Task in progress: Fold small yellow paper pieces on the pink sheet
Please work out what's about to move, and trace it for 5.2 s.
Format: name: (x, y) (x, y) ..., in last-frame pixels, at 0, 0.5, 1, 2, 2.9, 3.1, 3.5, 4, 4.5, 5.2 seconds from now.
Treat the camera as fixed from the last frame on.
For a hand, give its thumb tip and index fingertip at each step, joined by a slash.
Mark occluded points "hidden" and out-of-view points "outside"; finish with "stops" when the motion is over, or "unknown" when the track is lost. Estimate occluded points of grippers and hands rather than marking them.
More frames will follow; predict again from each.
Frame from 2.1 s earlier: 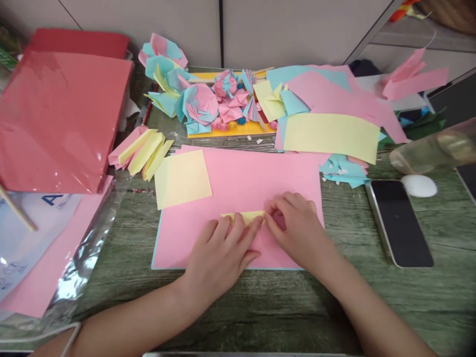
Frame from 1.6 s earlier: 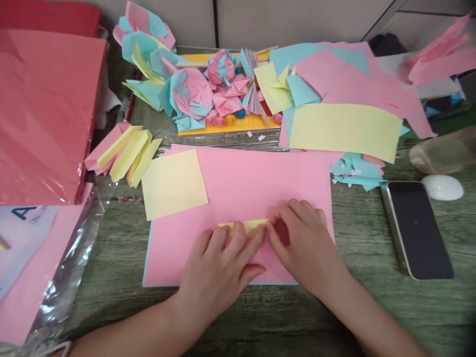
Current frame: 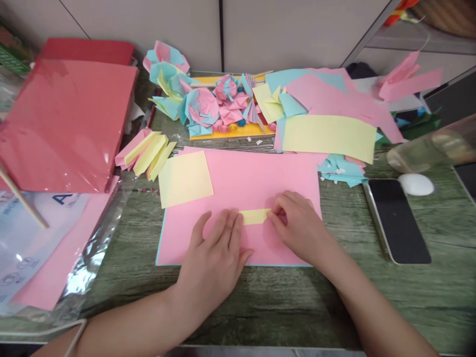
narrow folded yellow paper strip: (251, 216) (252, 220) (257, 218) (240, 233) (245, 235) (244, 231) (244, 233) (256, 211) (256, 210) (252, 205)
left hand: (248, 247)/(243, 217) (240, 222)/(243, 218) (241, 225)/(241, 225) (248, 235)/(251, 233) (250, 239)/(253, 235) (249, 236)/(250, 231) (248, 239)/(245, 239) (237, 235)/(247, 225) (232, 229)/(239, 226) (228, 223)/(240, 210)
right hand: (274, 212)/(277, 218) (275, 206)/(278, 210) (273, 213)/(272, 215) (261, 227)/(259, 227) (260, 232)/(264, 237) (258, 231)/(261, 234) (245, 243)/(247, 240) (268, 225)/(259, 226) (278, 210)/(267, 211) (280, 207)/(265, 204)

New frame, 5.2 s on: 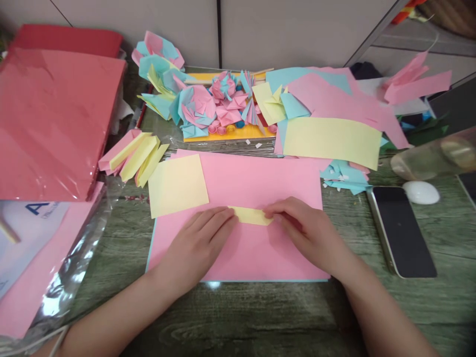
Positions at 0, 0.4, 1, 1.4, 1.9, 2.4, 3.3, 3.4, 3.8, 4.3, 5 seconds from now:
narrow folded yellow paper strip: (251, 215) (250, 225) (245, 252) (243, 262) (243, 259) (245, 259) (241, 260) (242, 260) (247, 257) (246, 258) (247, 251)
left hand: (225, 235)/(238, 221) (232, 239)/(239, 226) (220, 266)/(232, 252) (216, 278)/(228, 263) (219, 281)/(230, 261) (219, 273)/(233, 257) (218, 285)/(234, 269) (217, 282)/(233, 267) (222, 273)/(234, 259) (225, 268)/(230, 259) (223, 267)/(229, 261)
right hand: (282, 218)/(265, 215) (275, 221)/(260, 217) (277, 250)/(260, 247) (280, 263)/(263, 255) (275, 269)/(263, 256) (276, 256)/(261, 244) (276, 259)/(265, 244) (276, 259)/(265, 243) (285, 263)/(275, 244) (286, 266)/(272, 254) (269, 258)/(265, 252)

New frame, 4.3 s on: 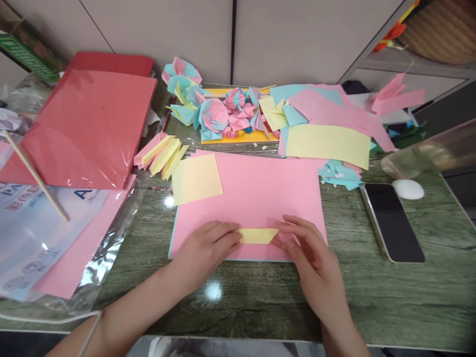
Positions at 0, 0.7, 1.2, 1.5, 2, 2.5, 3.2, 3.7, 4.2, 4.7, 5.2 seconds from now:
left hand: (238, 245)/(242, 240) (237, 245)/(241, 241) (238, 240)/(244, 234) (236, 233)/(241, 231) (237, 230)/(239, 230) (237, 228)/(239, 229) (237, 228)/(235, 232) (232, 231)/(245, 228) (241, 246)/(256, 237) (263, 271)/(261, 238) (263, 266)/(262, 235)
right hand: (290, 241)/(279, 231) (276, 239)/(272, 233) (275, 234)/(274, 230) (273, 235)/(274, 231) (272, 230)/(274, 230) (271, 229)/(273, 231) (270, 229)/(273, 230) (272, 231)/(278, 229) (271, 231)/(278, 228) (271, 231)/(277, 228) (275, 234)/(279, 224)

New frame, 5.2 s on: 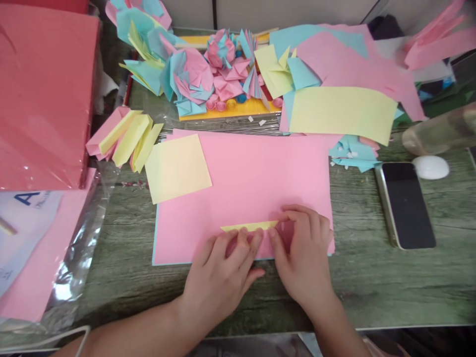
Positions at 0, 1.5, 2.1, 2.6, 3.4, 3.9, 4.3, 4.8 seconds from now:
narrow folded yellow paper strip: (250, 226) (250, 225) (250, 226) (251, 229) (249, 242) (251, 246) (255, 248) (253, 251)
left hand: (261, 267)/(260, 232) (258, 285)/(256, 252) (249, 270)/(251, 248) (228, 237)/(235, 227) (227, 244)/(228, 233) (227, 243)/(223, 226) (232, 251)/(229, 229) (236, 262)/(236, 245)
right hand: (275, 230)/(279, 218) (266, 229)/(277, 209) (279, 227)/(280, 211) (272, 233)/(270, 221) (270, 252)/(270, 240) (273, 255)/(270, 244) (275, 255)/(273, 245) (271, 257)/(268, 242)

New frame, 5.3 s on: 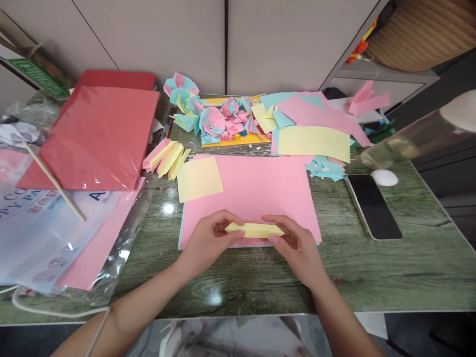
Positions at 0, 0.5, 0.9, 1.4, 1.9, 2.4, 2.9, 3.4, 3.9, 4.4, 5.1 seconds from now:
narrow folded yellow paper strip: (254, 230) (253, 231) (253, 229) (257, 233) (254, 232) (258, 234) (261, 235) (256, 230) (255, 214) (159, 148) (164, 146)
yellow paper square: (200, 179) (200, 179) (200, 179) (200, 179) (200, 179) (200, 179) (200, 179) (200, 179) (200, 179) (200, 179) (230, 190)
left hand: (246, 233)/(243, 226) (243, 229)/(246, 228) (242, 231)/(248, 230) (250, 236)/(251, 228) (249, 235)/(249, 230) (245, 234)/(245, 230) (256, 240)/(254, 245) (243, 233)/(239, 241) (235, 220)/(232, 227) (177, 171)/(163, 149) (252, 233)/(260, 223)
right hand: (267, 235)/(262, 221) (265, 233)/(260, 229) (272, 232)/(266, 231) (262, 232)/(266, 228) (268, 230)/(274, 224) (274, 229)/(276, 223) (256, 238)/(261, 228) (275, 227)/(279, 215) (287, 218)/(289, 206) (285, 226)/(279, 213) (289, 225)/(280, 213)

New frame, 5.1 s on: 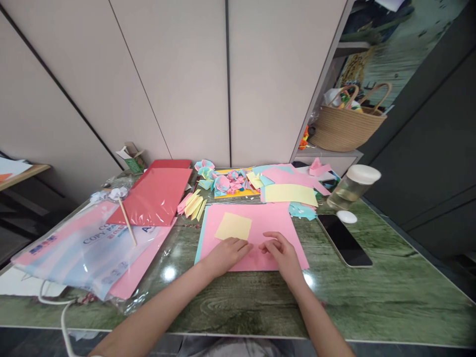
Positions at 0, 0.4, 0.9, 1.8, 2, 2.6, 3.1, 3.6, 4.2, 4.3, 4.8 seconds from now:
yellow paper square: (234, 227) (251, 236) (250, 242) (253, 253) stops
left hand: (248, 254)/(253, 247) (237, 241)/(244, 238) (231, 251)/(242, 244) (252, 292)/(252, 262) (251, 290)/(252, 263) stops
right hand: (267, 241)/(264, 236) (266, 245)/(262, 240) (266, 245)/(265, 247) (263, 255)/(255, 243) (261, 259)/(251, 249) stops

